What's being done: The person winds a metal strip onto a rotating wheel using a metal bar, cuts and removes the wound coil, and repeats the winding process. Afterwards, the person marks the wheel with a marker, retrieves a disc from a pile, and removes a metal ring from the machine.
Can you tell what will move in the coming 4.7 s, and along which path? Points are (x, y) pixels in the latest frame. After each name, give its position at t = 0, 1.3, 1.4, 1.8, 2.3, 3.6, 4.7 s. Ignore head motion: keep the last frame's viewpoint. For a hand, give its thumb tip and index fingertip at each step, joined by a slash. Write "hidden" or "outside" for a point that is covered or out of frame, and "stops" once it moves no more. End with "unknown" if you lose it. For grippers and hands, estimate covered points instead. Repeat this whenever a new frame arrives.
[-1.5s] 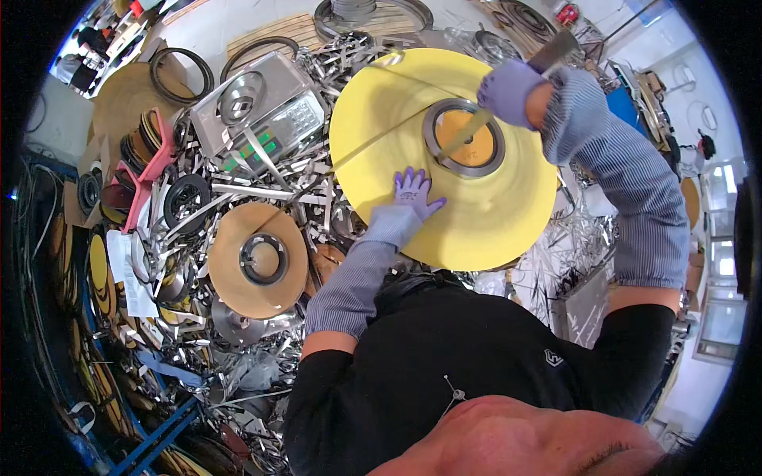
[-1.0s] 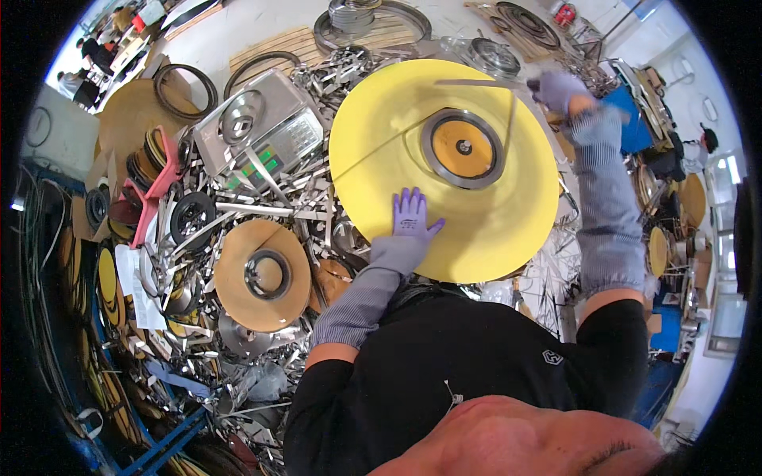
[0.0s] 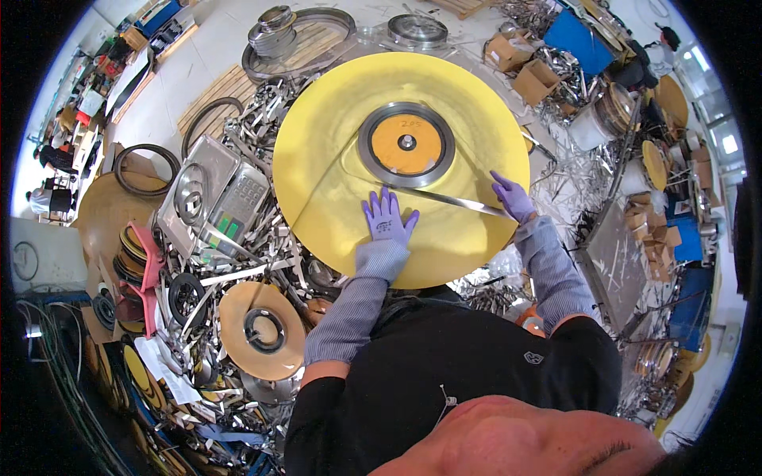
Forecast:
long flat metal bar: (455, 201) (405, 160) (403, 176) (389, 124) (412, 181) (417, 188) (403, 169)
thin metal strip: (314, 192) (314, 192) (314, 192) (314, 192) (314, 192) (223, 269) (356, 280)
left hand: (412, 213)/(392, 194) (404, 245)/(383, 225) (403, 249)/(382, 228) (387, 256)/(367, 239) (306, 325)/(289, 321) (202, 269)/(207, 268) (358, 306)/(349, 278)
right hand: (494, 187)/(493, 178) (448, 219)/(446, 199) (449, 221)/(446, 199) (443, 194)/(443, 168) (459, 234)/(453, 216) (459, 240)/(454, 222) (437, 237)/(436, 222)

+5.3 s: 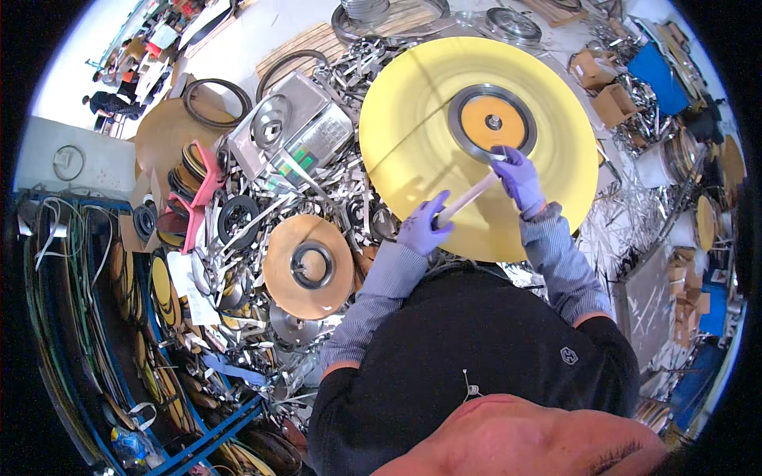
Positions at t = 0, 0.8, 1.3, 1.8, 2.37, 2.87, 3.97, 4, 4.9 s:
long flat metal bar: (485, 137) (482, 107) (478, 129) (484, 155) (485, 167) (502, 180) (460, 128) (445, 127) (428, 72)
thin metal strip: (466, 200) (434, 139) (405, 141) (404, 139) (404, 139) (404, 139) (439, 155) (441, 157) (398, 141)
left hand: (452, 226)/(448, 195) (422, 181)/(416, 177) (455, 182)/(446, 175) (310, 297)/(298, 295) (315, 291)/(302, 287) (312, 292)/(301, 286) (427, 190)/(429, 185) (433, 191)/(434, 187) (455, 214)/(437, 192)
right hand: (492, 163)/(491, 153) (511, 169)/(511, 147) (511, 182)/(507, 163) (512, 217)/(510, 197) (513, 230)/(512, 211) (530, 242)/(531, 223) (518, 198)/(522, 186) (506, 193)/(509, 181) (470, 73)/(464, 65)

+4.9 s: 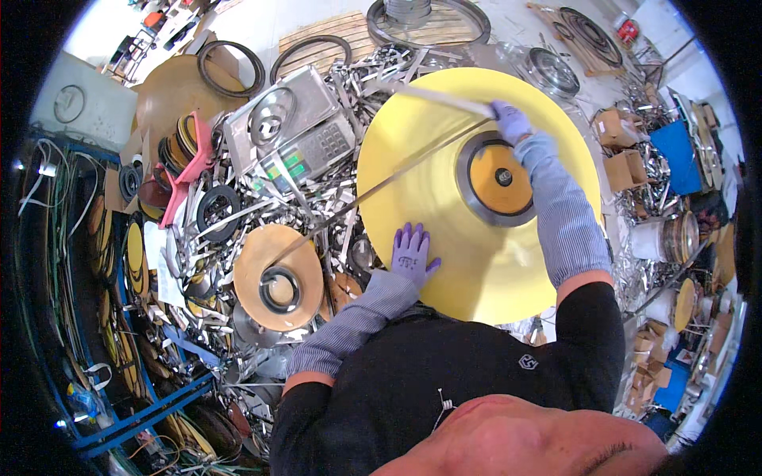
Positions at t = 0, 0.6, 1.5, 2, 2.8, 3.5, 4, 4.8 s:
long flat metal bar: (450, 101) (572, 190) (568, 206) (612, 271) (554, 94) (482, 206) (481, 208) (475, 212)
left hand: (437, 261)/(426, 234) (428, 215)/(419, 195) (476, 205)/(453, 179) (422, 214)/(427, 193) (395, 245)/(387, 224) (317, 283)/(307, 272) (282, 301)/(269, 296) (282, 298)/(270, 291)
right hand: (494, 114)/(490, 103) (598, 201)/(605, 197) (568, 266)/(570, 261) (568, 232)/(565, 222) (474, 131)/(483, 130) (498, 274)/(502, 255) (498, 272)/(501, 253) (492, 278)/(497, 259)

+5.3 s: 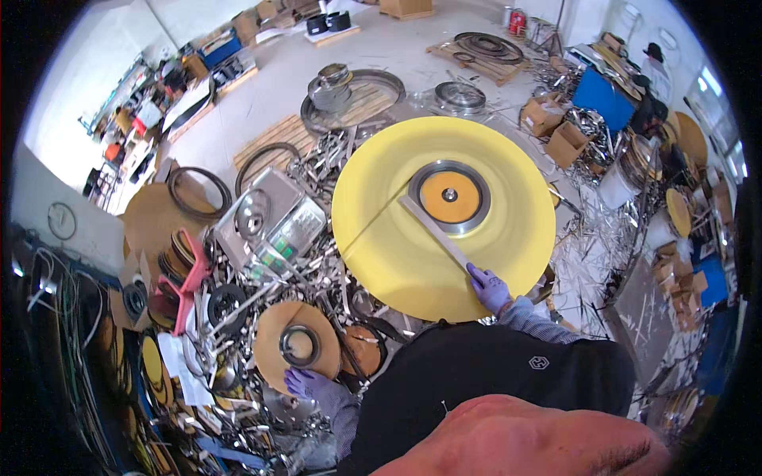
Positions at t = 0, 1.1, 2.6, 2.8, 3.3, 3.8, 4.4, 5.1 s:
long flat metal bar: (438, 236) (443, 235) (454, 244) (449, 245) (451, 249) (443, 224) (441, 230) (472, 188)
right hand: (472, 282)/(471, 266) (478, 281)/(475, 265) (489, 292)/(487, 275) (487, 295)/(485, 278) (486, 293)/(479, 284) (478, 279)/(478, 260) (474, 277)/(473, 261) (486, 230)/(487, 218)

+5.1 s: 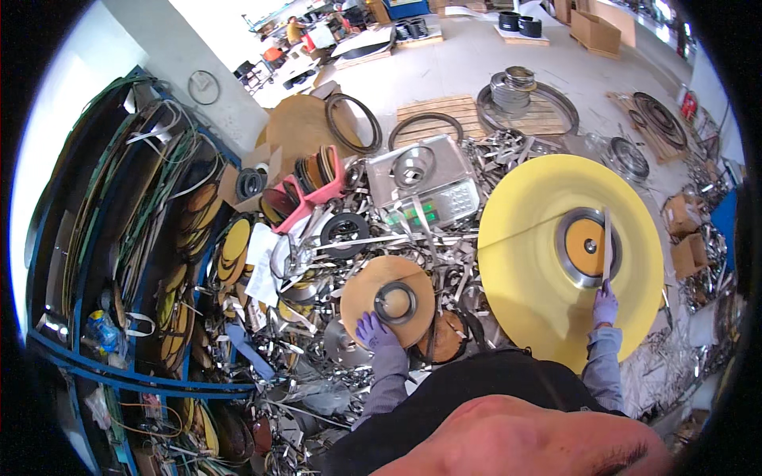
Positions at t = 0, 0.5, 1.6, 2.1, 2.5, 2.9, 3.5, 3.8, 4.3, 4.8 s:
long flat metal bar: (607, 250) (586, 243) (564, 274) (576, 252) (577, 239) (564, 257) (622, 295) (622, 298) (619, 298) (620, 307)
thin metal strip: (514, 232) (514, 232) (514, 232) (514, 232) (514, 232) (514, 232) (514, 232) (514, 232) (467, 231) (520, 226)
left hand: (380, 322)/(373, 313) (380, 323)/(374, 313) (376, 324)/(369, 313) (379, 324)/(372, 314) (379, 323)/(373, 314) (378, 323)/(372, 314) (366, 317)/(362, 308) (366, 271)/(367, 281) (451, 242)/(447, 239) (573, 203)/(567, 193)
right hand: (599, 294)/(605, 285) (586, 291)/(592, 277) (566, 332)/(574, 314) (575, 307)/(583, 290) (578, 286)/(584, 272) (571, 310)/(578, 292) (616, 341)/(609, 350) (621, 337)/(613, 349) (614, 344)/(613, 335) (611, 359)/(618, 342)

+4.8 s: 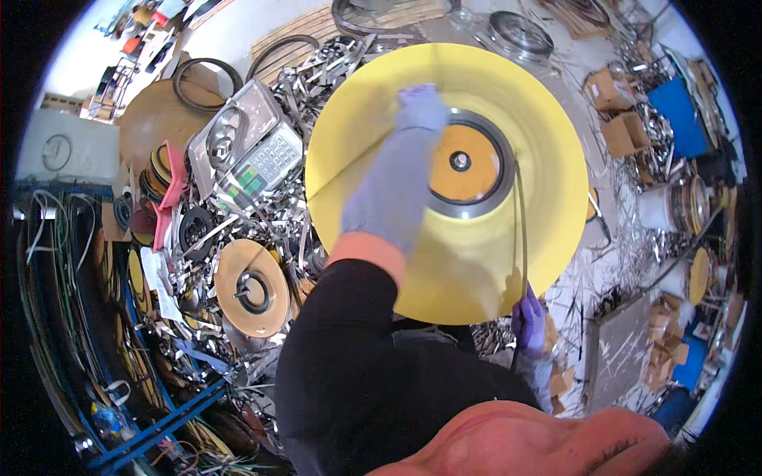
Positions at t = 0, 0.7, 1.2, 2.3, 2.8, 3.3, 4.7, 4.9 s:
long flat metal bar: (524, 232) (599, 236) (457, 60) (484, 151) (440, 188) (470, 145) (451, 211) (459, 218)
thin metal strip: (363, 155) (349, 171) stops
left hand: (435, 104)/(426, 92) (423, 265)/(420, 244) (395, 255)/(380, 237) (362, 266)/(352, 247) (259, 318)/(252, 314) (269, 307)/(256, 301) (268, 301)/(254, 297) (266, 301)/(253, 298)
right hand: (520, 301)/(528, 277) (563, 215)/(559, 207) (410, 127)/(414, 127) (508, 225)/(520, 200) (468, 257)/(468, 235) (483, 198)/(490, 177) (475, 273)/(476, 252) (483, 279)/(483, 259)

